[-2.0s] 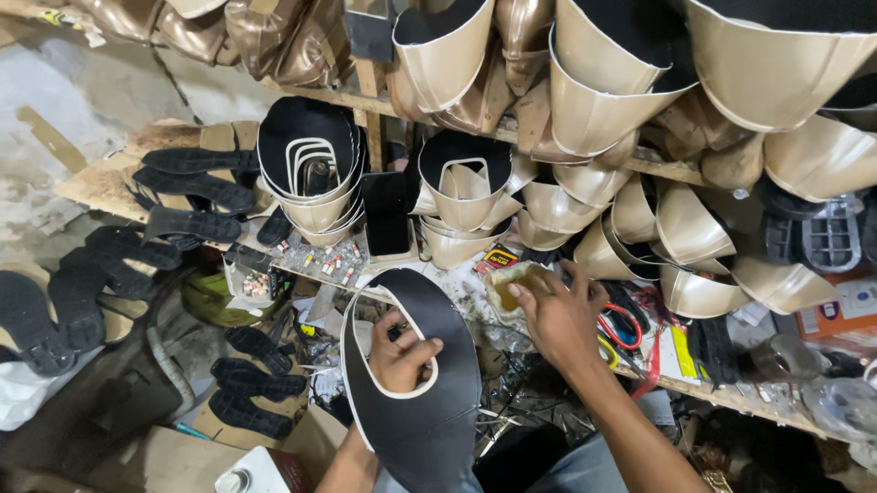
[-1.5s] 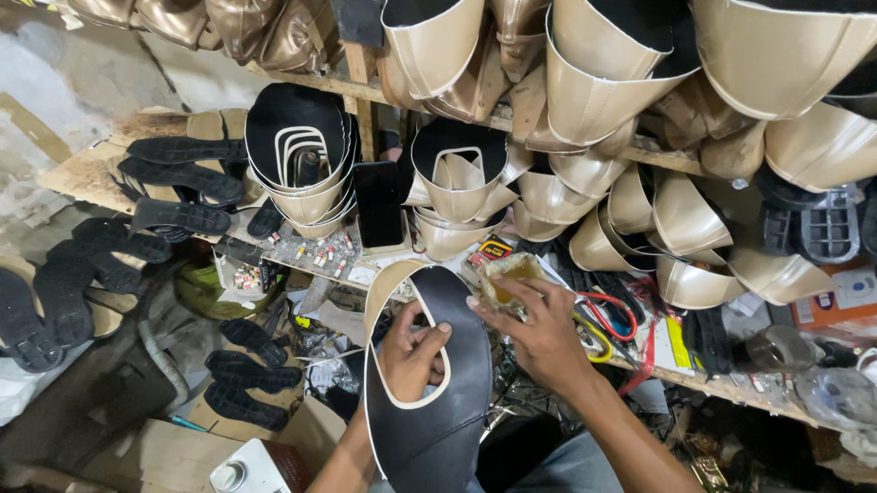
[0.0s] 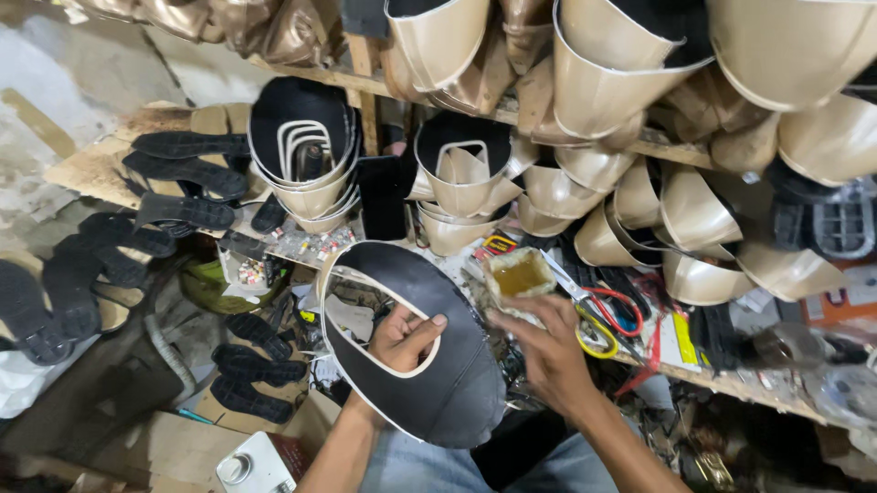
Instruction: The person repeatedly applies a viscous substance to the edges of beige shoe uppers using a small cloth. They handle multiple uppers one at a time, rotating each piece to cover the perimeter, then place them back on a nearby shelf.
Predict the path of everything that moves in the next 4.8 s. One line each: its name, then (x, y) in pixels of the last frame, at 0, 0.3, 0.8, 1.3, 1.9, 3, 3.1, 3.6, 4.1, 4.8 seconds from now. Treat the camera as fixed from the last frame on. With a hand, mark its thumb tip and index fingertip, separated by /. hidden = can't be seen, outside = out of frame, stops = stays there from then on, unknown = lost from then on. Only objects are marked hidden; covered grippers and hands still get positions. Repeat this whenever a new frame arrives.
beige shoe upper with black lining: (414, 345) (373, 332) (374, 344) (395, 343) (382, 346) (384, 370) (378, 375) (381, 383) stops
left hand: (441, 320)/(442, 311) (401, 296)/(398, 282) (419, 352)/(420, 347) (437, 354)/(432, 344) (428, 334)/(416, 341) (397, 315)/(395, 351) (405, 327)/(396, 352) (428, 355)/(424, 364) (428, 355)/(427, 362) (436, 350)/(423, 367)
right hand: (522, 340)/(489, 321) (499, 343)/(487, 303) (495, 297)/(506, 275) (502, 330)/(458, 312) (520, 344)/(478, 327) (500, 312)/(506, 284) (497, 302)/(503, 291) (499, 330)/(464, 300) (508, 345)/(470, 315) (511, 350)/(483, 313)

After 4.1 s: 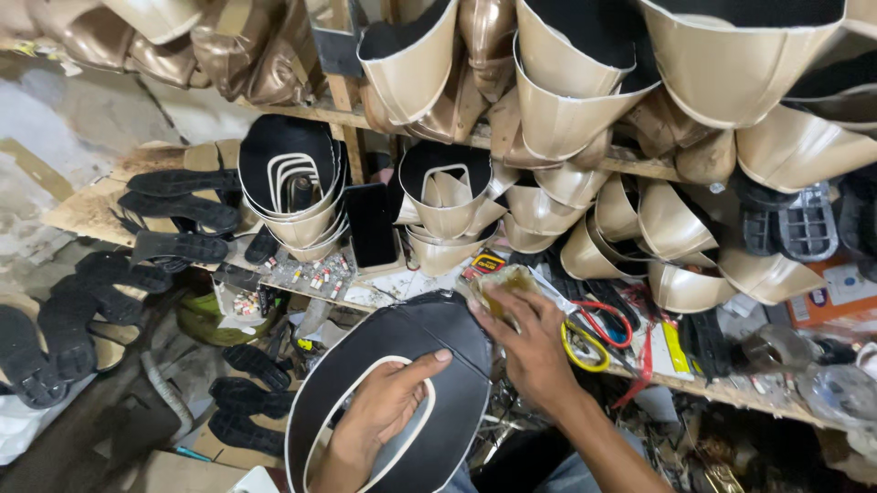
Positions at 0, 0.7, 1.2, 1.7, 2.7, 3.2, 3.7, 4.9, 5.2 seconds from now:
beige shoe upper with black lining: (395, 393) (397, 389) (407, 395) (417, 345) (425, 327) (428, 326) (409, 316) (423, 296) (421, 290)
left hand: (438, 359)/(438, 367) (445, 354)/(435, 371) (462, 367)/(444, 385) (438, 290)/(432, 335) (453, 340)/(452, 317) (454, 337)/(452, 313) (437, 326)/(433, 300) (445, 348)/(443, 312) (436, 344)/(438, 309)
right hand: (513, 343)/(476, 318) (516, 348)/(488, 315) (523, 325)/(493, 302) (486, 357)/(513, 294) (521, 303)/(502, 275) (524, 337)/(501, 311) (511, 368)/(479, 356) (509, 324)/(480, 302) (510, 353)/(468, 349)

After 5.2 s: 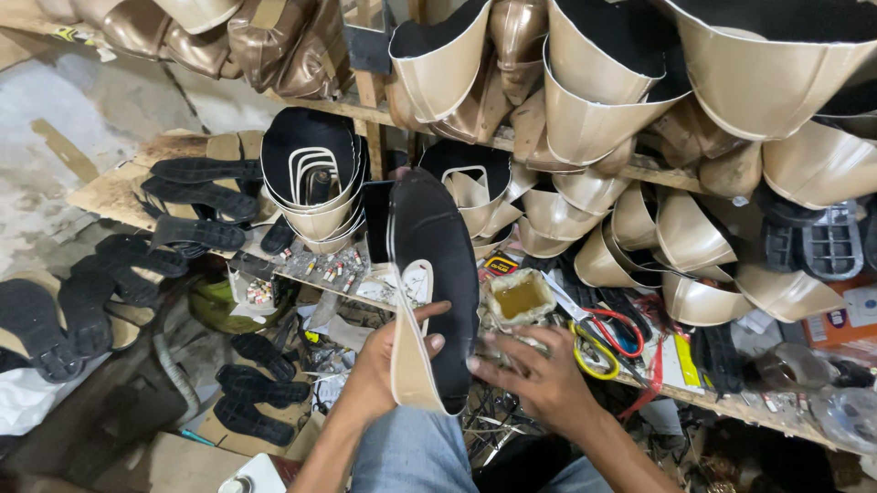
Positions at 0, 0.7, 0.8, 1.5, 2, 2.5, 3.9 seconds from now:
beige shoe upper with black lining: (432, 290) (408, 285) (386, 277) outside hidden hidden hidden
left hand: (444, 345)/(447, 310) (431, 331)/(428, 299) (432, 322)/(424, 293) unknown
right hand: (517, 359)/(476, 352) (482, 401)/(479, 366) (458, 414)/(513, 340) outside unknown

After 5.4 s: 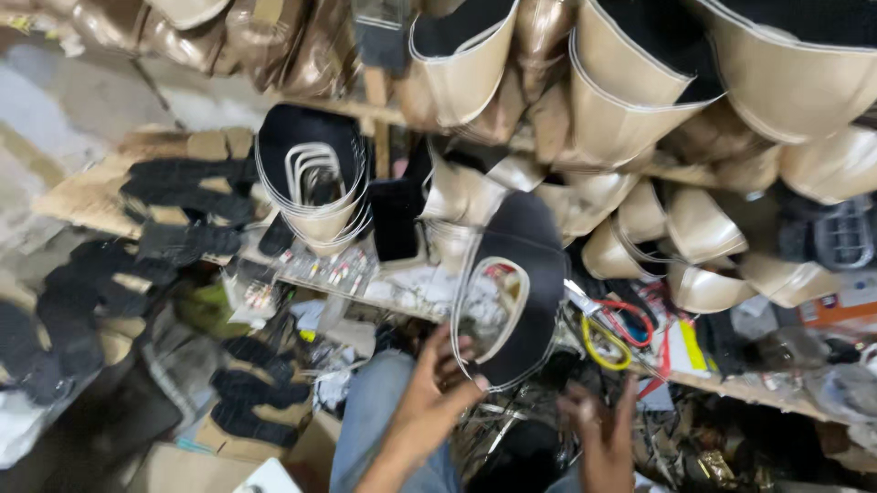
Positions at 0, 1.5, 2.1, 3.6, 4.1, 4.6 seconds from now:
beige shoe upper with black lining: (507, 292) (430, 390) (466, 356) (494, 350) (461, 371) (429, 361)
left hand: (482, 387)/(455, 328) (440, 391)/(440, 350) (467, 383)/(475, 330) (489, 312)/(501, 268) (485, 303)/(487, 262) (455, 275)/(444, 246)
right hand: (590, 409)/(634, 382) (535, 321)/(539, 308) (549, 358)/(521, 333) (560, 324)/(535, 314) (543, 349)/(513, 343) (506, 378)/(514, 332)

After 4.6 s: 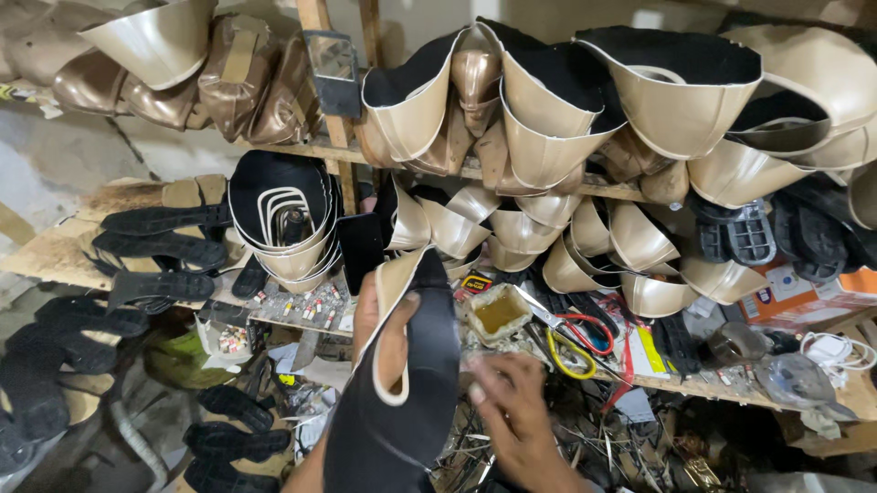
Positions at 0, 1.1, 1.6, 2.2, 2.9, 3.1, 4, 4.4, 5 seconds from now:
beige shoe upper with black lining: (400, 381) (425, 383) (420, 388) (408, 386) (367, 375) (381, 379) (402, 384) (406, 388) (359, 385)
left hand: (422, 300)/(411, 274) (434, 364)/(423, 335) (435, 364)/(420, 334) (430, 346)/(429, 326) (373, 330)/(360, 319) (412, 365)/(410, 373) (435, 394)/(433, 388) (439, 391)/(439, 390) (409, 360)/(408, 374)
right hand: (477, 394)/(479, 348) (486, 352)/(473, 321) (509, 368)/(473, 352) (495, 372)/(469, 363) (479, 394)/(497, 332) (469, 376)/(485, 314) (493, 368)/(457, 352) (494, 381)/(473, 362) (497, 377)/(490, 344)

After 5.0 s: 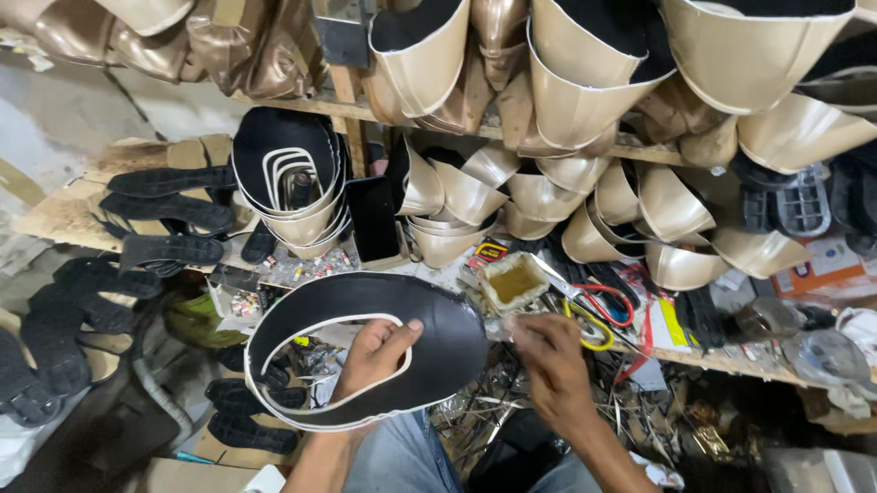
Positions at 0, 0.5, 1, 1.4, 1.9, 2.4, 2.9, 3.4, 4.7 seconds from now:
beige shoe upper with black lining: (370, 351) (387, 381) (393, 378) (400, 385) (381, 372) (371, 366) (407, 359) (414, 347) (411, 323)
left hand: (421, 327)/(420, 340) (425, 339)/(407, 365) (440, 343)/(421, 370) (443, 347)/(427, 367) (431, 332)/(414, 365) (414, 315)/(415, 346) (435, 343)/(441, 322) (441, 335)/(451, 309) (442, 346)/(446, 309)
right hand: (512, 346)/(505, 313) (501, 303)/(510, 284) (519, 325)/(481, 304) (524, 329)/(485, 310) (515, 344)/(480, 330) (498, 360)/(485, 326) (491, 301)/(500, 279) (502, 330)/(485, 294) (514, 351)/(492, 325)

